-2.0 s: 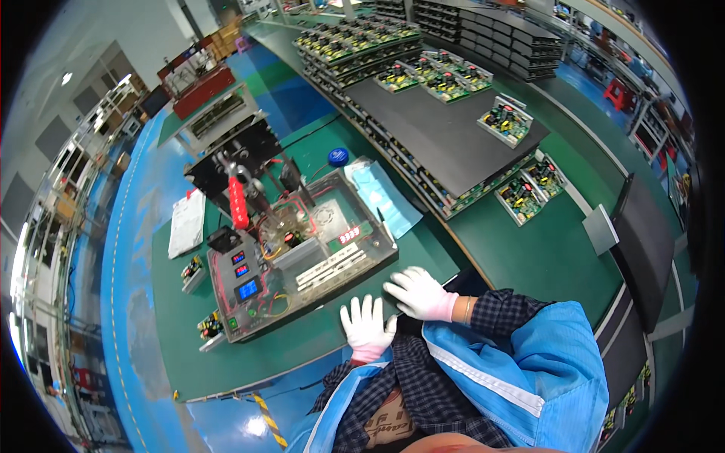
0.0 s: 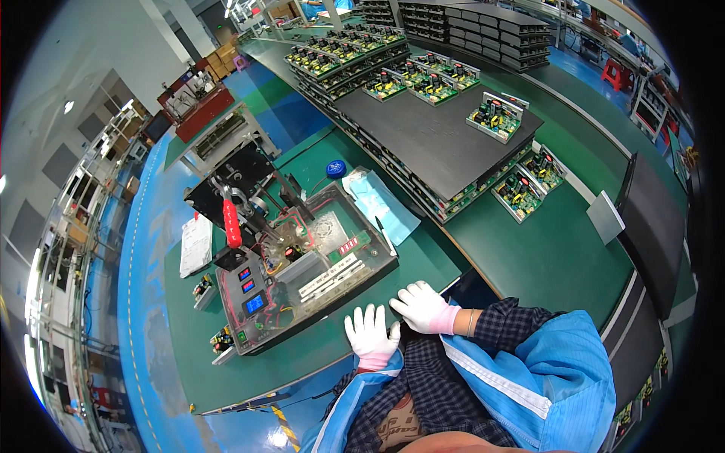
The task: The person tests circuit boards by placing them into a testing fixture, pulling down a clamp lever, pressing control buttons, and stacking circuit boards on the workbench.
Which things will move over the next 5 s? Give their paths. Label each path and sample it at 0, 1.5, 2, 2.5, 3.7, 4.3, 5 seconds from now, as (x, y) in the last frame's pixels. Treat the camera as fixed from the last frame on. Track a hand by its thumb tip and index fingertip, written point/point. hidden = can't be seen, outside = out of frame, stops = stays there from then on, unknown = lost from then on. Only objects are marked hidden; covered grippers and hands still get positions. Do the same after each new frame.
left hand: (398, 323)/(380, 308) (341, 313)/(307, 306) (332, 312)/(304, 306) (337, 313)/(307, 302) stops

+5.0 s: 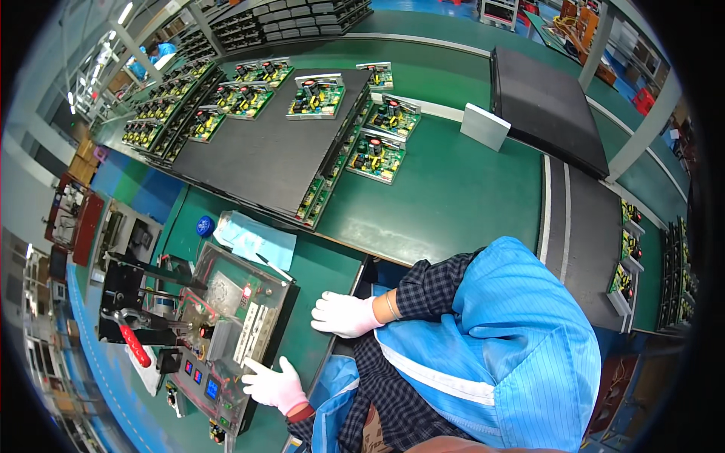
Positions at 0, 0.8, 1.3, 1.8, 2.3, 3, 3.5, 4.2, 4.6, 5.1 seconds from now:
green circuit board with heat sink: (376, 76) (376, 76) (376, 76) (376, 76) (376, 76) (376, 76) (376, 76) (396, 79) (405, 81) (404, 85)
right hand: (329, 327)/(321, 323) (329, 327)/(323, 323) (329, 327)/(329, 321) (337, 321)/(317, 317) (337, 321)/(317, 317) (332, 322)/(319, 318) (336, 334)/(315, 323) (380, 89)/(370, 80) (394, 65)/(399, 58) (403, 82)/(407, 70)

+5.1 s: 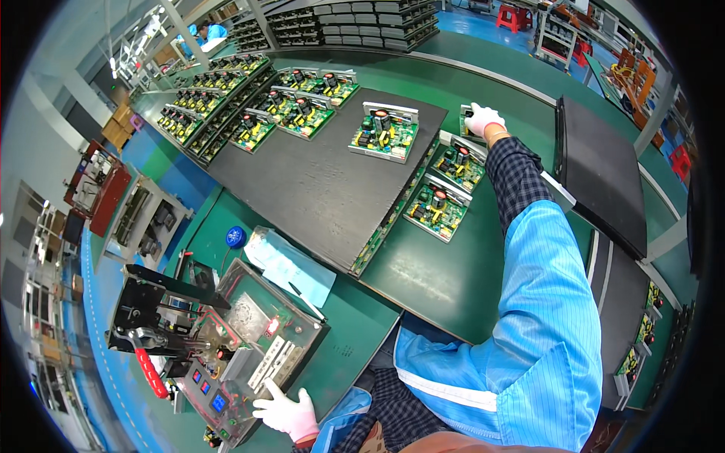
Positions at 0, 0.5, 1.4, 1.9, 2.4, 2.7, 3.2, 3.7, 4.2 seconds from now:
green circuit board with heat sink: (470, 125) (480, 127) (305, 147) (303, 166) (297, 155) (280, 147) stops
green circuit board with heat sink: (384, 133) (384, 133) (384, 133) (384, 133) (384, 133) (384, 133) (384, 133) (379, 129) (374, 100)
right hand: (469, 121)/(474, 108) (486, 118)/(489, 116) (310, 126)/(325, 110) (316, 135)/(316, 125) (313, 134)/(316, 125) (298, 123)/(306, 116) (300, 114)/(305, 95) (401, 151)/(399, 100) (388, 121)/(393, 78)

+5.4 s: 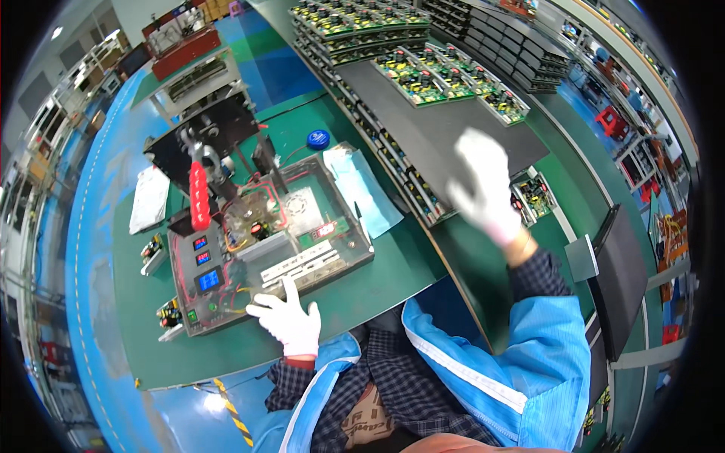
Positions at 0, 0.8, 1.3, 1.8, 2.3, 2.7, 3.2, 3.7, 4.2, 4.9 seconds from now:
left hand: (309, 306)/(280, 278) (311, 307)/(283, 279) (315, 306)/(284, 288) (315, 306)/(285, 289) (312, 307)/(279, 291) (313, 306)/(284, 290) (315, 302)/(289, 284) (318, 300)/(292, 281) (312, 297)/(285, 286) (268, 387)/(274, 390)
right hand: (457, 180)/(457, 145) (358, 293)/(340, 261) (359, 290)/(340, 260) (357, 291)/(342, 260) (357, 292)/(339, 262) (359, 292)/(340, 261) (364, 288)/(341, 259) (358, 277)/(343, 253) (359, 264)/(343, 250) (361, 251)/(350, 233)

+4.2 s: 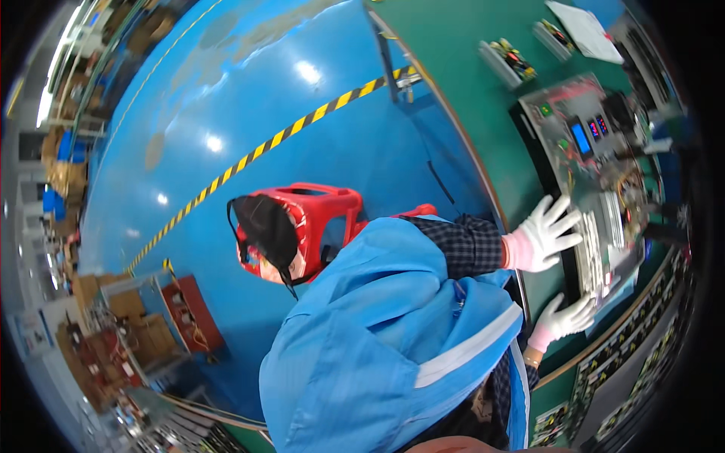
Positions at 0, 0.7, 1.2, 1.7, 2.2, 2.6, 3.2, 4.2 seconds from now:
black pouch with strap: (266, 230) (266, 230) (266, 230) (266, 230) (266, 230) (267, 225) (263, 238) (268, 248)
left hand: (553, 254)/(575, 234) (424, 173)/(416, 176) (316, 195)/(303, 197) (329, 205)/(313, 202) (351, 207)/(332, 198) (280, 199)/(259, 193) (289, 218)/(268, 214) (561, 355)/(572, 351)

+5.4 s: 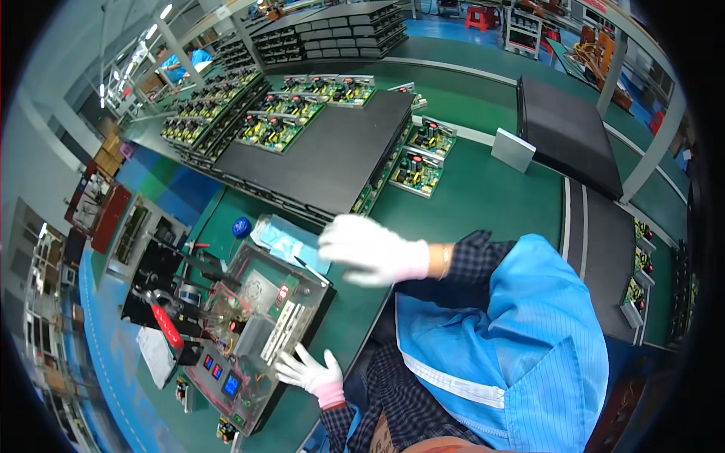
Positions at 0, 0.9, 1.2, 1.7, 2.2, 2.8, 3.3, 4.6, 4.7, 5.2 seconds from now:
green circuit board with heat sink: (410, 97) (409, 96) (412, 99) (428, 104) (394, 69) (352, 127) (376, 107) (341, 136) stops
right hand: (351, 273)/(324, 254) (416, 96)/(415, 90) (414, 100)/(412, 86) (424, 99)/(430, 95) (399, 60)/(410, 56) (354, 103)/(358, 97) (379, 91)/(378, 91) (339, 324)/(310, 319) (341, 325)/(310, 320) (345, 326)/(311, 318)

